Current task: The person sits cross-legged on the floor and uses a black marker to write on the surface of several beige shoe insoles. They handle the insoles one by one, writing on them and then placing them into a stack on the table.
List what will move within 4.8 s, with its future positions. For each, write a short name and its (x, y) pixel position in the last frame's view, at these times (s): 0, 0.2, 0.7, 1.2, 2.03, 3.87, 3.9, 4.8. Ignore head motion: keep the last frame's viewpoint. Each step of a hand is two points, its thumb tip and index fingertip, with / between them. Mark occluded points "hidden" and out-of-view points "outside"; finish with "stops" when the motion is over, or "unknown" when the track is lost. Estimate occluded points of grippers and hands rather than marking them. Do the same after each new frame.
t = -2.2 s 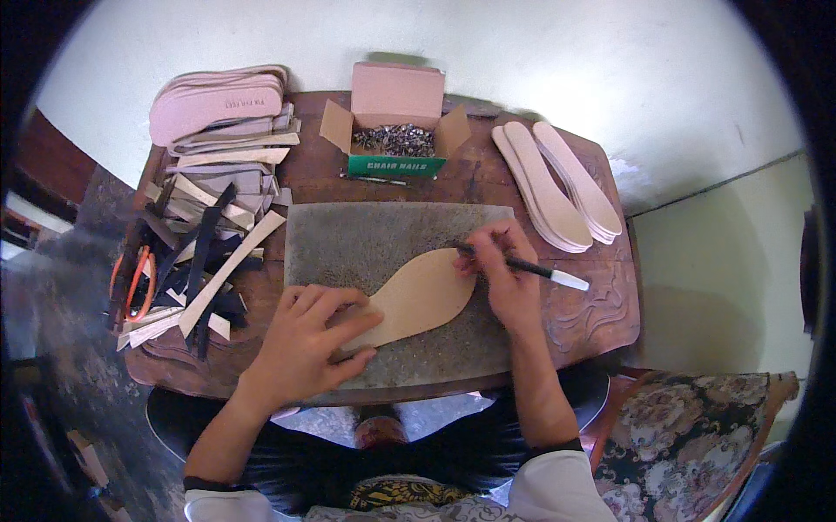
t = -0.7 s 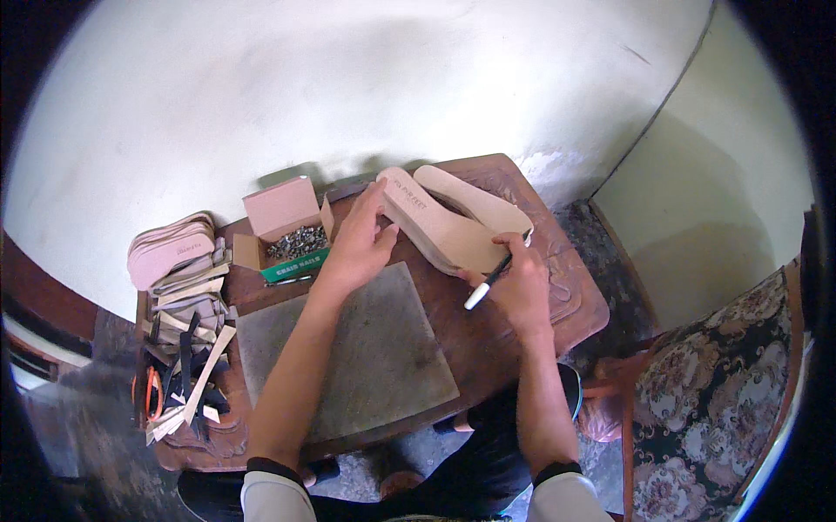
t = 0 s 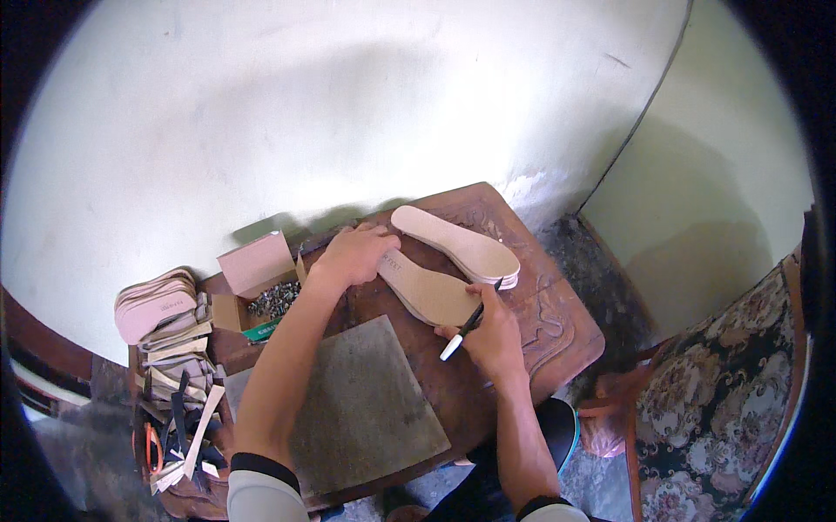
black marker with white cap: (470, 322) (474, 321) (490, 332) (267, 323) (191, 263) (373, 442) (372, 448) (369, 448)
beige shoe insole: (154, 313) (154, 313) (154, 313) (154, 313) (158, 302) (342, 410) stops
left hand: (370, 265)/(394, 248) (373, 261)/(394, 253) (310, 311)/(323, 263) (140, 323)/(133, 310) (141, 328)/(135, 327) (333, 491)/(324, 468) stops
right hand: (439, 332)/(472, 292) (444, 333)/(477, 292) (467, 310)/(495, 282) (260, 342)/(243, 339) (195, 284)/(203, 268) (333, 447)/(337, 439) stops

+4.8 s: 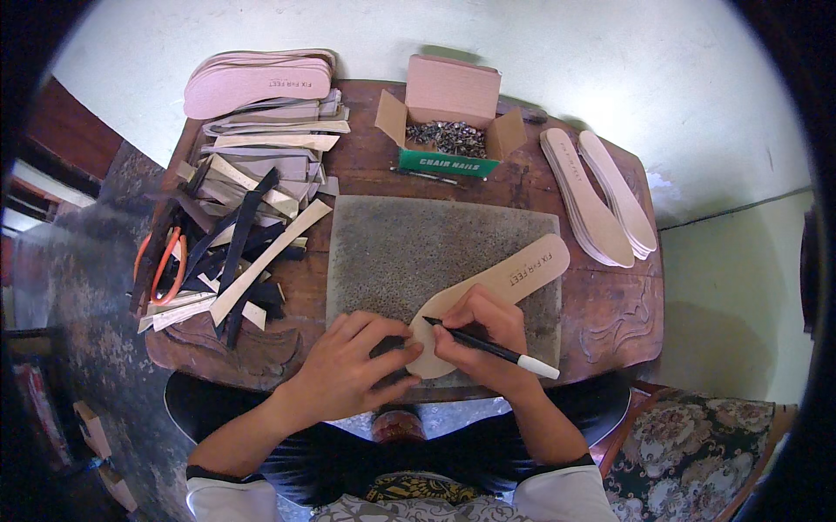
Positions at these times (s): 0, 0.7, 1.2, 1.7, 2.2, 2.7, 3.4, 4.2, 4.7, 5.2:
black marker with white cap: (492, 348) (489, 347) (489, 347) (491, 346) (494, 342) (492, 341) (492, 342) (510, 331) stops
right hand: (436, 334)/(454, 327) (435, 334)/(452, 326) (435, 333)/(451, 324) (436, 332)/(452, 326) (440, 325)/(456, 321) (440, 326)/(459, 320) (440, 324)/(457, 320) (455, 311)/(473, 310) stops

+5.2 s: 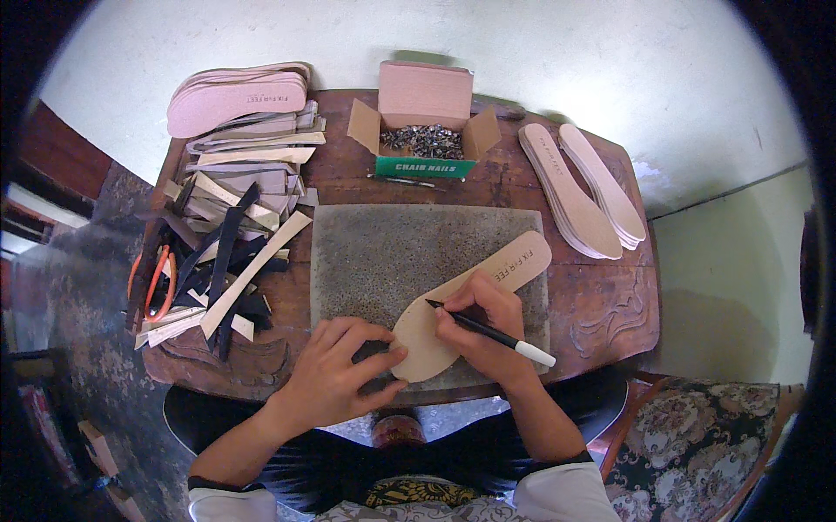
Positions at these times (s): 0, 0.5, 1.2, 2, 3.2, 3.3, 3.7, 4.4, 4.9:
black marker with white cap: (491, 333) (491, 331) (492, 331) (491, 331) (497, 326) (496, 326) (497, 326) (513, 366) (513, 368)
left hand: (395, 385)/(402, 357) (395, 385)/(401, 357) (395, 384)/(401, 357) (394, 384)/(402, 356) (396, 385)/(401, 357) (396, 385)/(400, 357) (396, 385)/(401, 357) (390, 363)/(401, 329) (389, 364)/(400, 332)
right hand: (440, 314)/(457, 311) (440, 312)/(459, 310) (442, 310)/(460, 308) (441, 309)/(458, 308) (448, 307)/(465, 307) (448, 307)/(465, 306) (447, 308)/(464, 306) (459, 354)/(470, 342) (459, 359)/(475, 350)

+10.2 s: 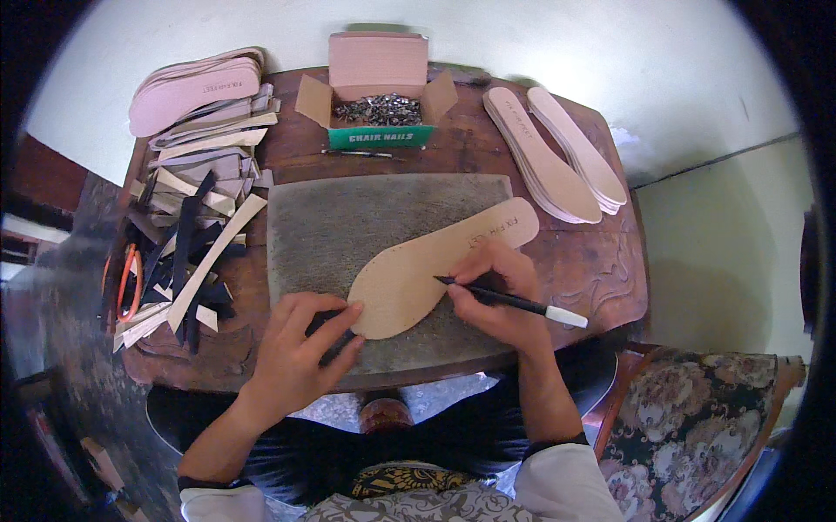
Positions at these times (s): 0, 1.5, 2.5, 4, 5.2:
right hand: (450, 290)/(467, 282) (450, 312)/(464, 303) (446, 312)/(465, 302) stops

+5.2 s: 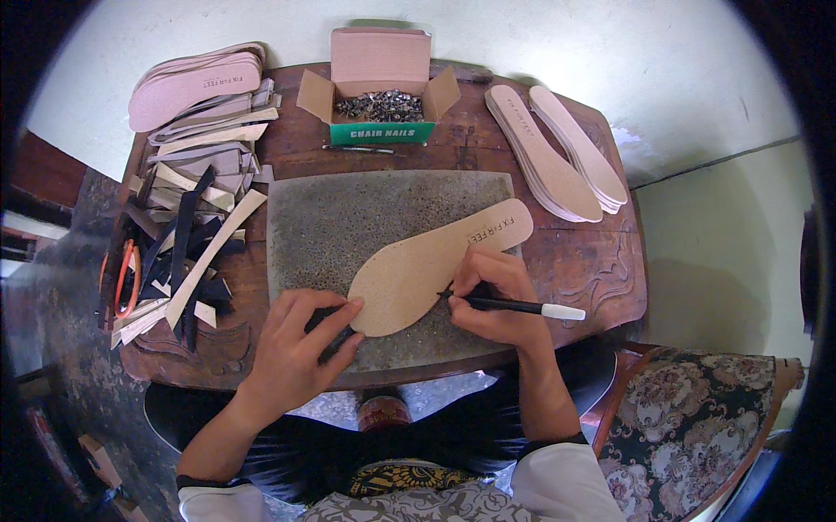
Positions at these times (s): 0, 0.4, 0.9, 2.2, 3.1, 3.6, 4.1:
black marker with white cap: (512, 305) (514, 302) (527, 261) (539, 279) (577, 201) (557, 218) (259, 75)
beige shoe insole: (438, 258) (438, 257) (440, 258) (459, 216) (545, 142) (540, 155) (540, 155)
left hand: (354, 341)/(358, 305) (351, 341)/(359, 305) (350, 331)/(359, 298) (425, 336)/(411, 302) (427, 273)/(421, 231) (412, 262)/(400, 222) (154, 131)/(144, 127)
right hand: (451, 305)/(468, 294) (450, 302)/(471, 292) (483, 250)/(500, 203) (492, 265)/(504, 217) (541, 218)/(577, 149) (510, 186)/(500, 169) (264, 87)/(274, 76)

